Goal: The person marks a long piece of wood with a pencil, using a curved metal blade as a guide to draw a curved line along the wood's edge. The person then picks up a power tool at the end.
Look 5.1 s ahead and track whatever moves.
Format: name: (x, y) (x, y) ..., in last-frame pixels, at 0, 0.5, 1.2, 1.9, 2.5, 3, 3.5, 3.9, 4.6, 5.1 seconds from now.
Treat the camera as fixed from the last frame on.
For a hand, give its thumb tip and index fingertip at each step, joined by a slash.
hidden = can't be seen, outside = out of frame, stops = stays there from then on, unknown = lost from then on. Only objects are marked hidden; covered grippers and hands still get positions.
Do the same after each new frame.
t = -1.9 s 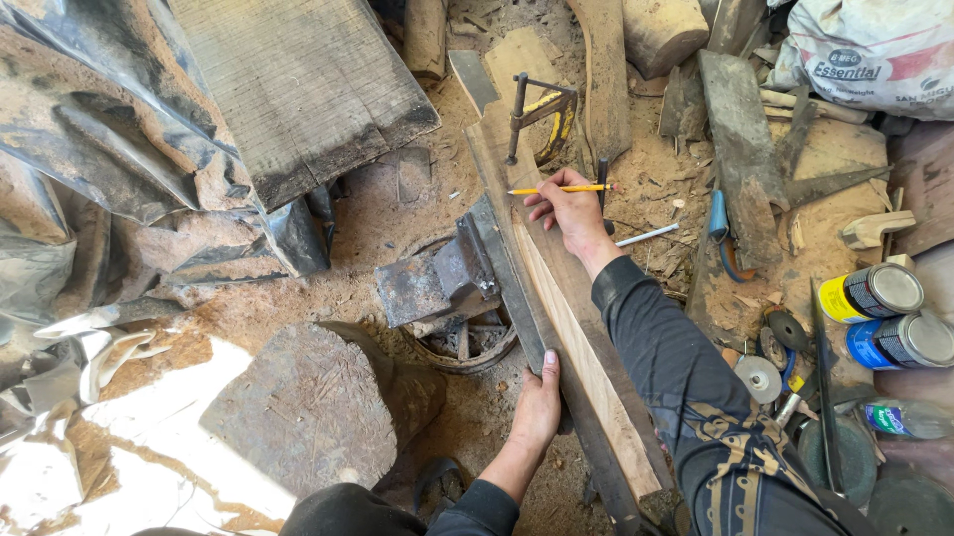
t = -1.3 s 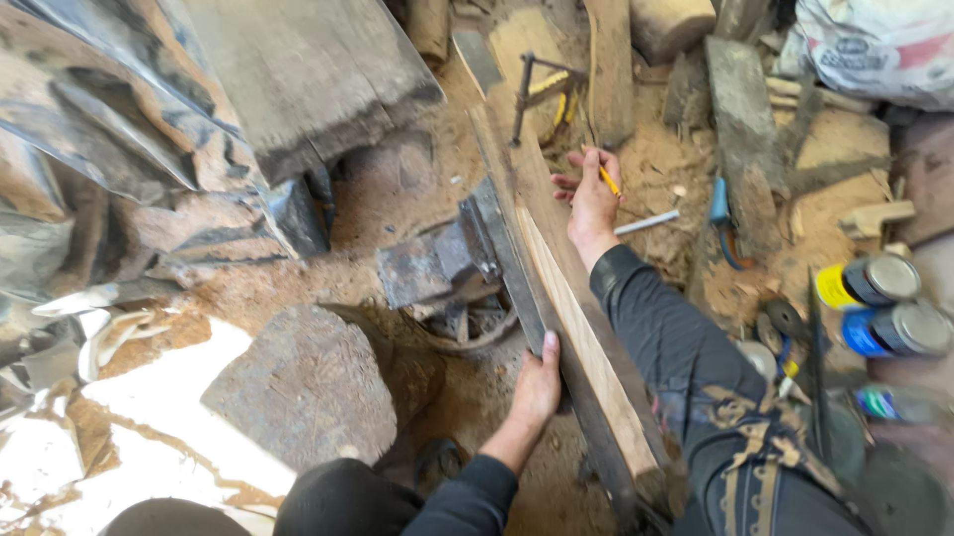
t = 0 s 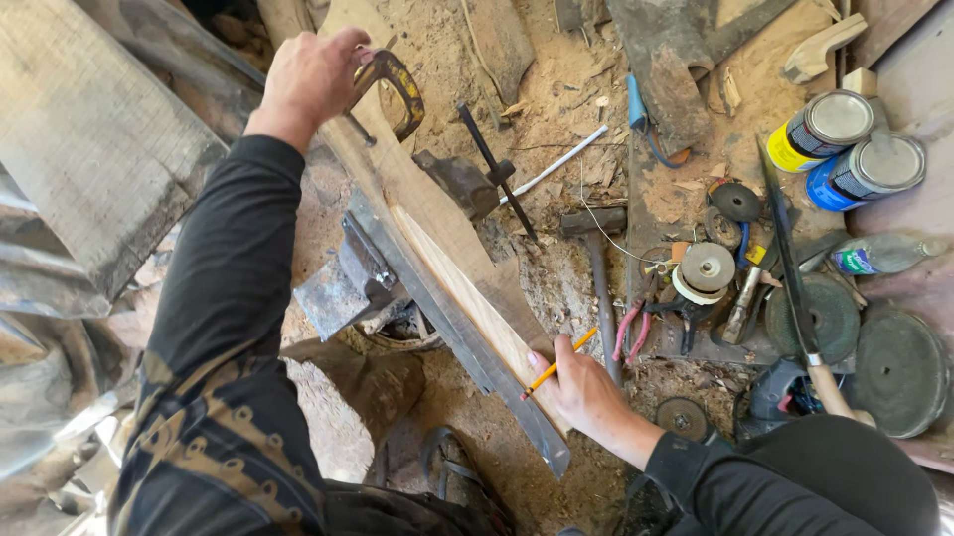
yellow and black C-clamp: (388, 86) (387, 83) (379, 86) (373, 83) (369, 76) (393, 81) (399, 80) (366, 77) (364, 72) (379, 76)
left hand: (369, 49)/(362, 38) outside (310, 79)/(294, 36) (337, 61)/(338, 35) (322, 60)/(292, 60) (345, 48)/(355, 53) (345, 44)/(356, 49) (351, 85)/(320, 76) (289, 28)/(313, 44) (339, 29)/(366, 28)

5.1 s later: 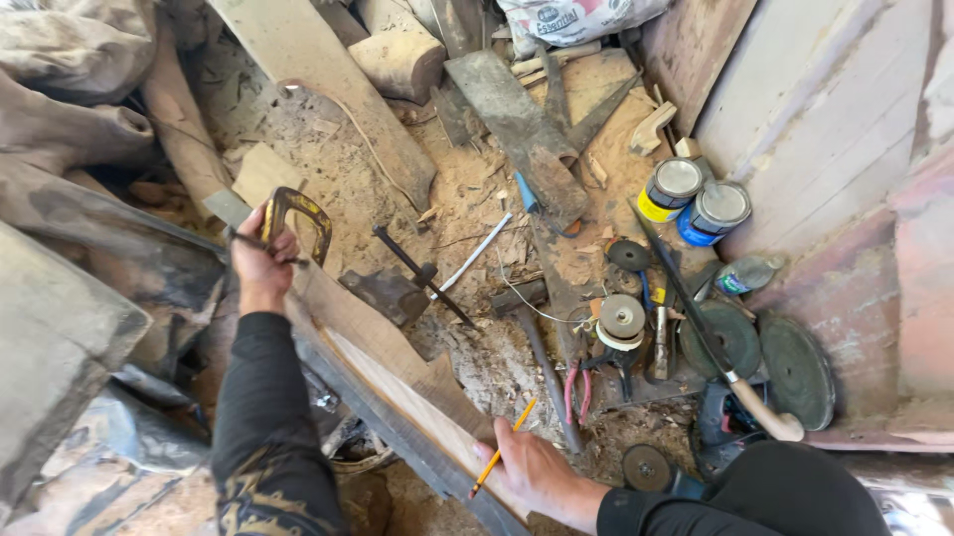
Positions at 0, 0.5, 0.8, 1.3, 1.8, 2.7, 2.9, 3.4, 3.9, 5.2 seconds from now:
yellow pencil: (502, 448) (520, 422) (500, 457) (557, 387) (623, 421) (827, 530) (859, 506) (802, 494) (817, 488) outside
long shaped wooden board: (373, 350) (377, 346) (369, 364) (371, 394) (495, 320) (523, 510) (583, 532) (554, 528) (559, 461) (367, 408)
yellow and black C-clamp: (295, 217) (320, 220) (276, 227) (445, 271) stops
left hand: (252, 190)/(276, 185) (266, 180)/(311, 192) (212, 211)/(255, 201) (383, 319)/(378, 292) (425, 281)/(431, 268) (435, 518)/(459, 469) outside/(499, 494) outside/(504, 503) outside/(406, 525) (217, 356)/(275, 306)
right hand: (479, 451)/(502, 439) (495, 427)/(520, 423) (476, 448)/(499, 435) (532, 411)/(553, 396) outside (771, 507)/(788, 487) (788, 487)/(817, 484) (755, 477)/(777, 480) (776, 465)/(797, 476) outside

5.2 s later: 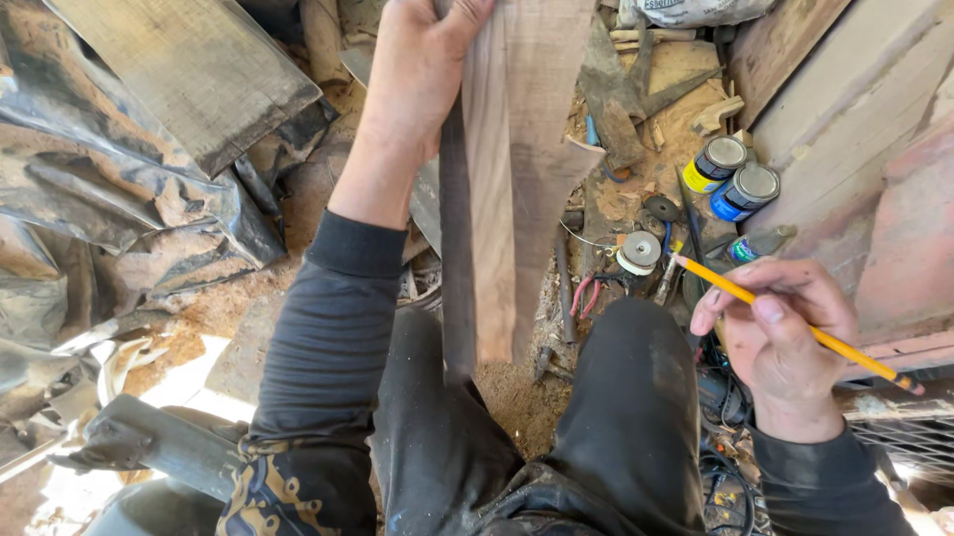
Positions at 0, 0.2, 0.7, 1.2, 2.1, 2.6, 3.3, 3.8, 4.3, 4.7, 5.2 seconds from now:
yellow pencil: (794, 323) (721, 332) (661, 367) (740, 371) (815, 324) (855, 311) (883, 317) (881, 311) (874, 321) (850, 329) (820, 340)
long shaped wooden board: (519, 89) (528, 181) (538, 258) (469, 232) (560, 381) (551, 391) (558, 402) (573, 394) stops
left hand: outside/(490, 13) (522, 123)/(519, 142) (523, 224)/(523, 233) (495, 264)/(494, 263) (510, 390)/(505, 360) (448, 373)/(424, 338) (442, 385)/(420, 350) (454, 383)/(436, 351) (462, 383)/(444, 351) (471, 379)/(454, 347) (475, 381)/(457, 349)
right hand: (769, 301)/(743, 292) (686, 321)/(683, 320) (646, 349)/(636, 350) (724, 338)/(728, 322) (790, 341)/(787, 283) (846, 317)/(851, 284) (821, 272)/(835, 271) (820, 269)/(828, 270) (808, 277)/(818, 282) (782, 290)/(789, 291) (756, 304)/(763, 303)

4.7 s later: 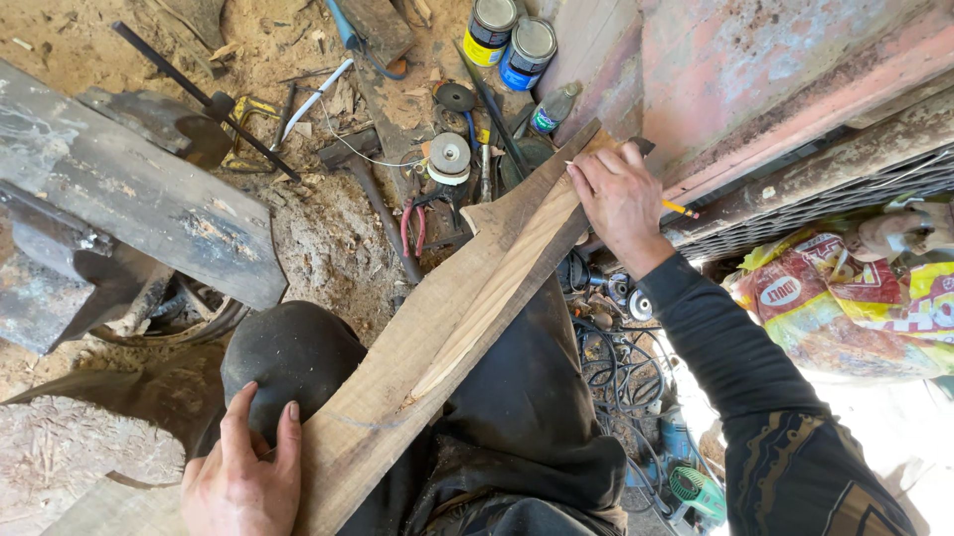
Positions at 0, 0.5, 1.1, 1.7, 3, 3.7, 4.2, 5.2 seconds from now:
yellow pencil: (634, 189) (614, 211) (587, 249) (561, 286) (504, 362) (468, 392) (510, 354) (419, 332)
long shaped wooden board: (417, 360) (414, 362) (410, 372) (396, 381) (366, 415) (350, 429) (301, 372) (302, 391)
left hand: (289, 408)/(247, 385) (294, 410)/(252, 386) (299, 407)/(257, 385) (299, 409)/(257, 388) (296, 413)/(251, 391) (287, 412)/(243, 390) (214, 296)/(198, 286) (229, 288)/(205, 301)
right hand: (571, 168)/(577, 167) (553, 193)/(559, 189) (528, 237)/(528, 228) (500, 281)/(498, 266) (446, 359)/(436, 347) (410, 407)/(400, 392) (467, 336)/(432, 310) (370, 371)/(378, 359)

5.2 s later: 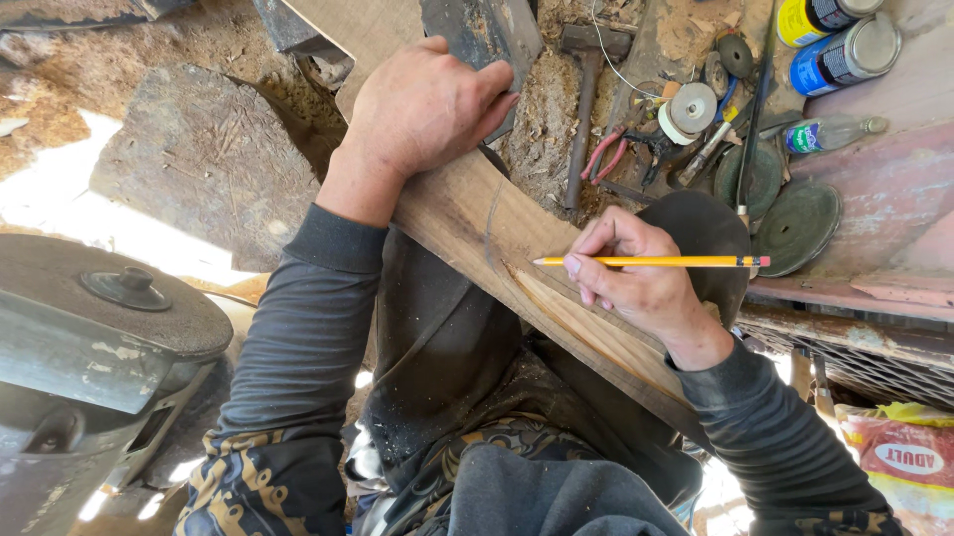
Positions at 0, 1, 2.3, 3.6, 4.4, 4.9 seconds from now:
right hand: (573, 264)/(588, 259) (595, 249)/(604, 248) (591, 247)/(595, 251) (596, 239)/(602, 243) (604, 229)/(607, 233) (607, 225)/(611, 229)

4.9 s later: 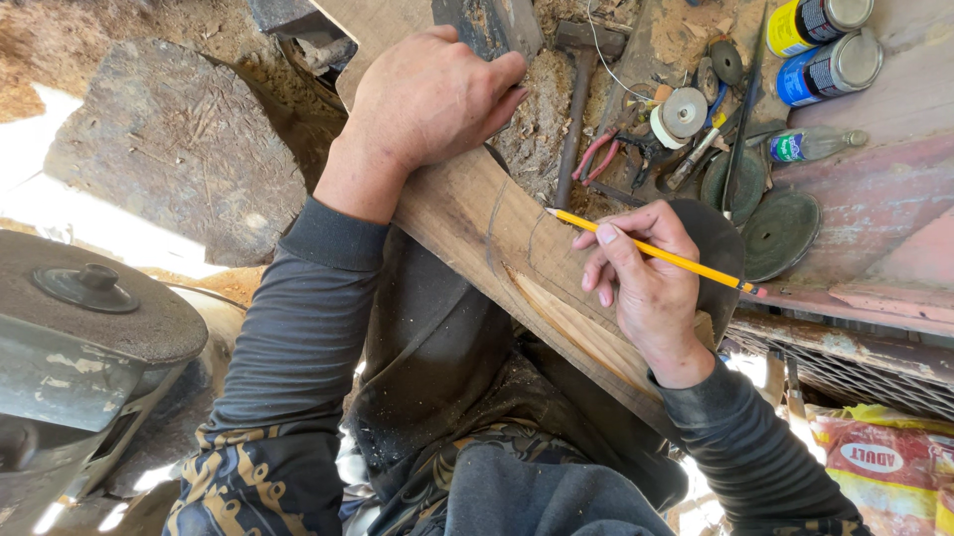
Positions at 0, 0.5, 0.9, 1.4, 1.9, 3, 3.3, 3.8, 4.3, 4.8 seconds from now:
right hand: (609, 230)/(612, 234) (612, 232)/(615, 236) (608, 238)/(612, 244) (598, 246)/(602, 251) (601, 246)/(605, 254) (596, 251)/(605, 259) (600, 243)/(605, 251) (595, 252)/(600, 260) (599, 247)/(606, 255) (599, 252)/(608, 258)

